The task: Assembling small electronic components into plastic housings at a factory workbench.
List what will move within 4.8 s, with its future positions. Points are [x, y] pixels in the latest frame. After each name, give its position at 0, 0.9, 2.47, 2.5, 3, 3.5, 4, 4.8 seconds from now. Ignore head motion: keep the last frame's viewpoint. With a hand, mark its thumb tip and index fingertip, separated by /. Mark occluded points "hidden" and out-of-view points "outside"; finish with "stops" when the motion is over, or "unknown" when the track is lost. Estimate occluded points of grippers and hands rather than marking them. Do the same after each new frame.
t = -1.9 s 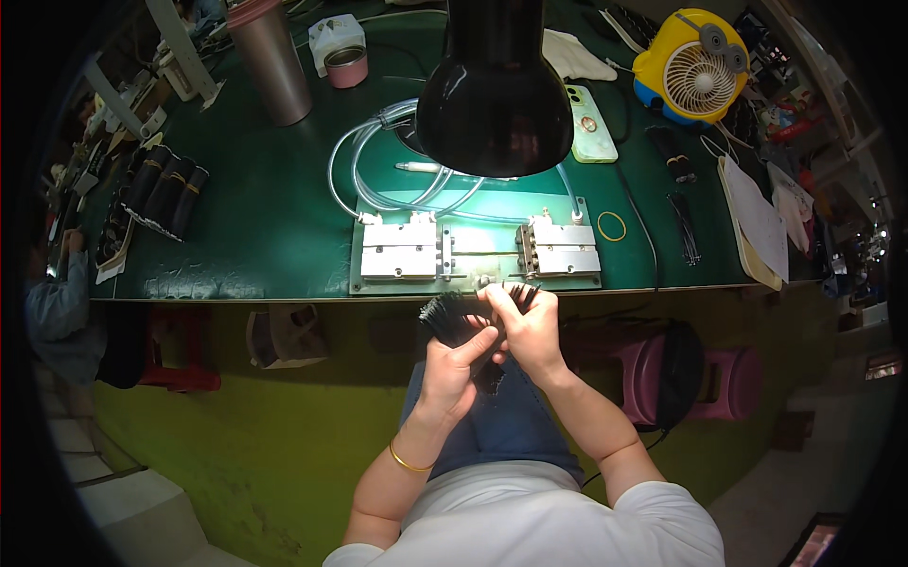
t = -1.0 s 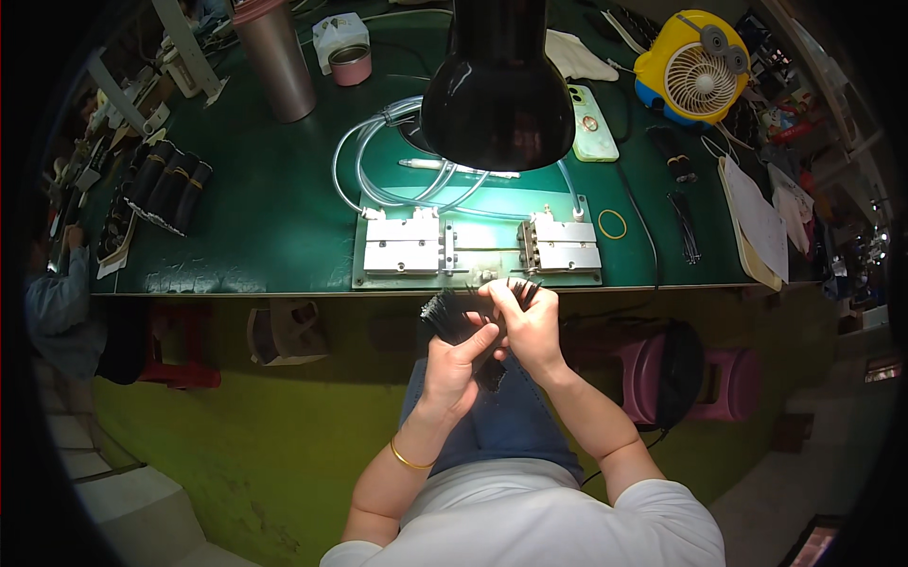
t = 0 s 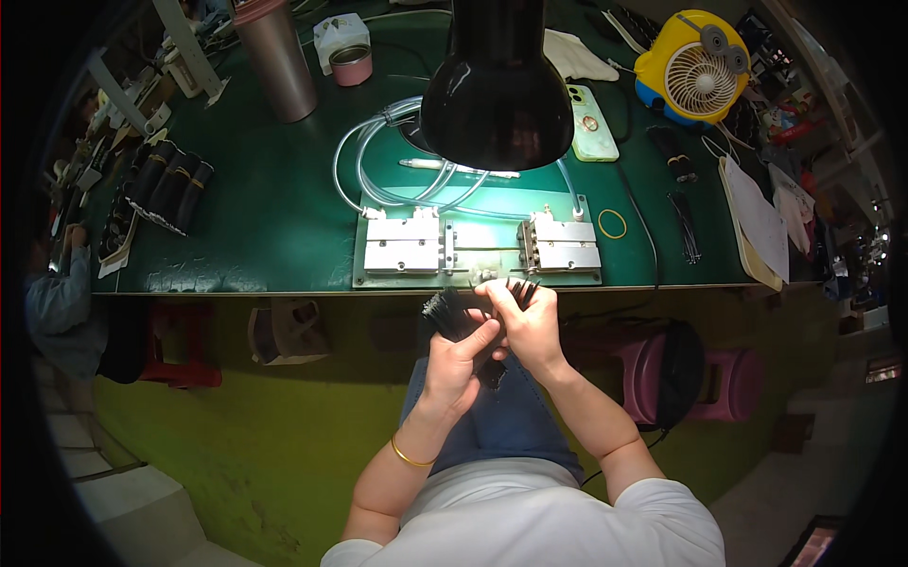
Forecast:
large bundle of black wires: [457, 322] [460, 323] [435, 363] [434, 365] [435, 366] hidden hidden [438, 362]
small bunch of black wires: [522, 293] [520, 297] [689, 219] [687, 219] [682, 212] stops
left hand: [494, 323]/[492, 320] [497, 325]/[491, 326] [440, 356]/[450, 361] stops
right hand: [493, 285]/[479, 297] [491, 290]/[480, 300] [669, 206]/[686, 207] [668, 207]/[685, 205] [671, 218]/[685, 204] [676, 218]/[685, 208] [677, 216]/[685, 206] [688, 209]/[696, 207]

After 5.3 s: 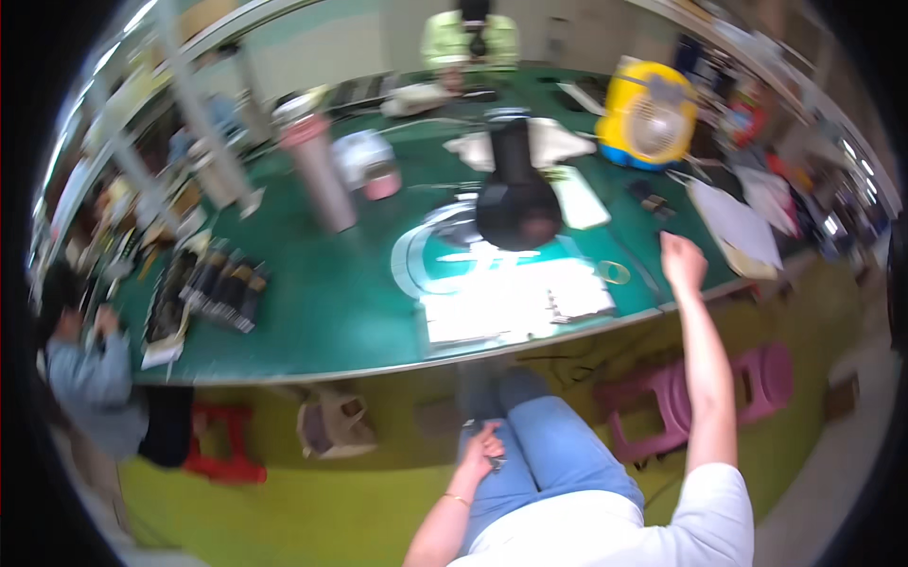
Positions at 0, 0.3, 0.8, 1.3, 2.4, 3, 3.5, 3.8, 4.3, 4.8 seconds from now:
large bundle of black wires: [475, 432] [481, 419] [461, 438] [467, 451] [554, 438] [570, 493] [524, 396] [526, 381] [523, 377] [518, 375]
left hand: [488, 424]/[496, 428] [487, 413]/[496, 417] [469, 427]/[479, 427] [476, 437]/[486, 435] [565, 455]/[563, 449] [582, 482]/[585, 480] [549, 406]/[548, 401] [549, 387]/[552, 381] [548, 379]/[550, 375] [541, 378]/[545, 372]
right hand: [668, 237]/[671, 245] [668, 236]/[674, 231] [629, 202]/[639, 181] [649, 187]/[647, 179] [534, 429]/[526, 447] [547, 472]/[537, 469] [536, 380]/[537, 385] [537, 359]/[531, 365] [537, 347]/[530, 358] [535, 340]/[526, 353]

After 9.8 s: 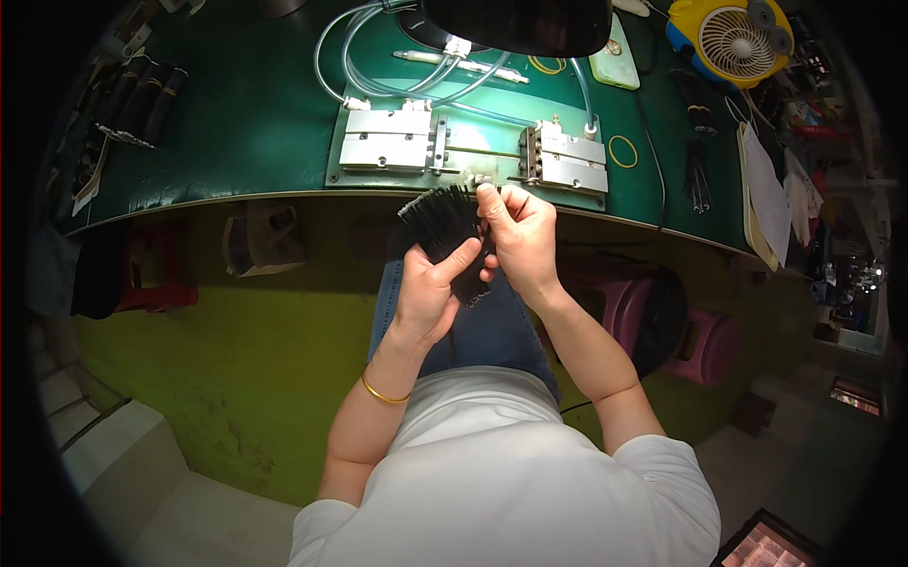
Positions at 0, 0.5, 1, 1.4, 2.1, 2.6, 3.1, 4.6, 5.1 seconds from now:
large bundle of black wires: [445, 228] [437, 222] [457, 275] [467, 265] [469, 271] [469, 293] [487, 329] [421, 285] [417, 273]
left hand: [476, 239]/[481, 230] [477, 238]/[479, 226] [481, 287]/[477, 279] [488, 276]/[482, 271] [487, 292]/[483, 282] [488, 312]/[485, 303] [501, 352]/[505, 343] [433, 296]/[435, 293] [426, 286]/[427, 281]
right hand: [484, 188]/[473, 212] [478, 189]/[463, 206] [479, 253]/[466, 265] [487, 243]/[474, 254] [687, 119]/[691, 134] [558, 273]/[552, 263] [472, 328]/[451, 334] [462, 317]/[457, 287] [593, 414]/[582, 413]

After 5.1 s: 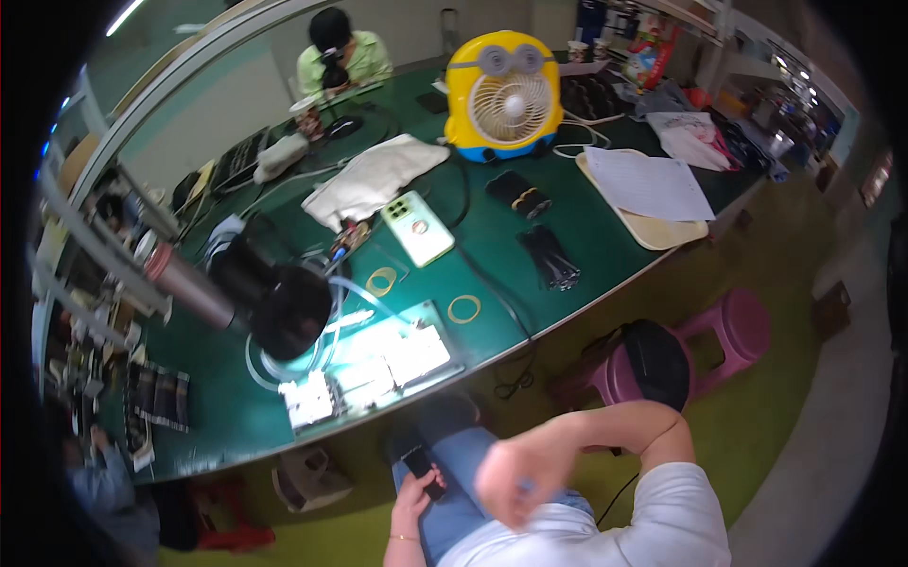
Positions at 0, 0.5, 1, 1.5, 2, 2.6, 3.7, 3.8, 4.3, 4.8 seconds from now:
large bundle of black wires: [420, 466] [427, 467] [426, 461] [410, 465] [397, 450] [381, 438] stops
left hand: [431, 473]/[432, 468] [440, 472]/[442, 468] [438, 467]/[440, 462] [434, 472]/[434, 467] [420, 453]/[422, 447] [405, 437]/[405, 432] stops
right hand: [528, 519]/[524, 521] outside outside [452, 466]/[430, 448] [400, 429]/[400, 434] [387, 405]/[385, 416] stops

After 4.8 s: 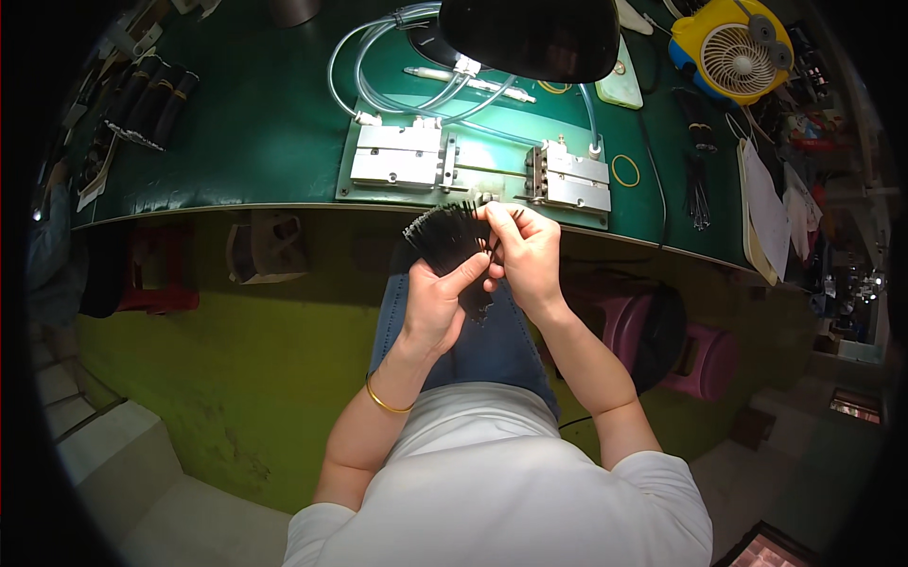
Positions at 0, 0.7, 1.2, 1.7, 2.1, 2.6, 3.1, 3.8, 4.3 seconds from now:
small bunch of black wires: [497, 234] [512, 216] stops

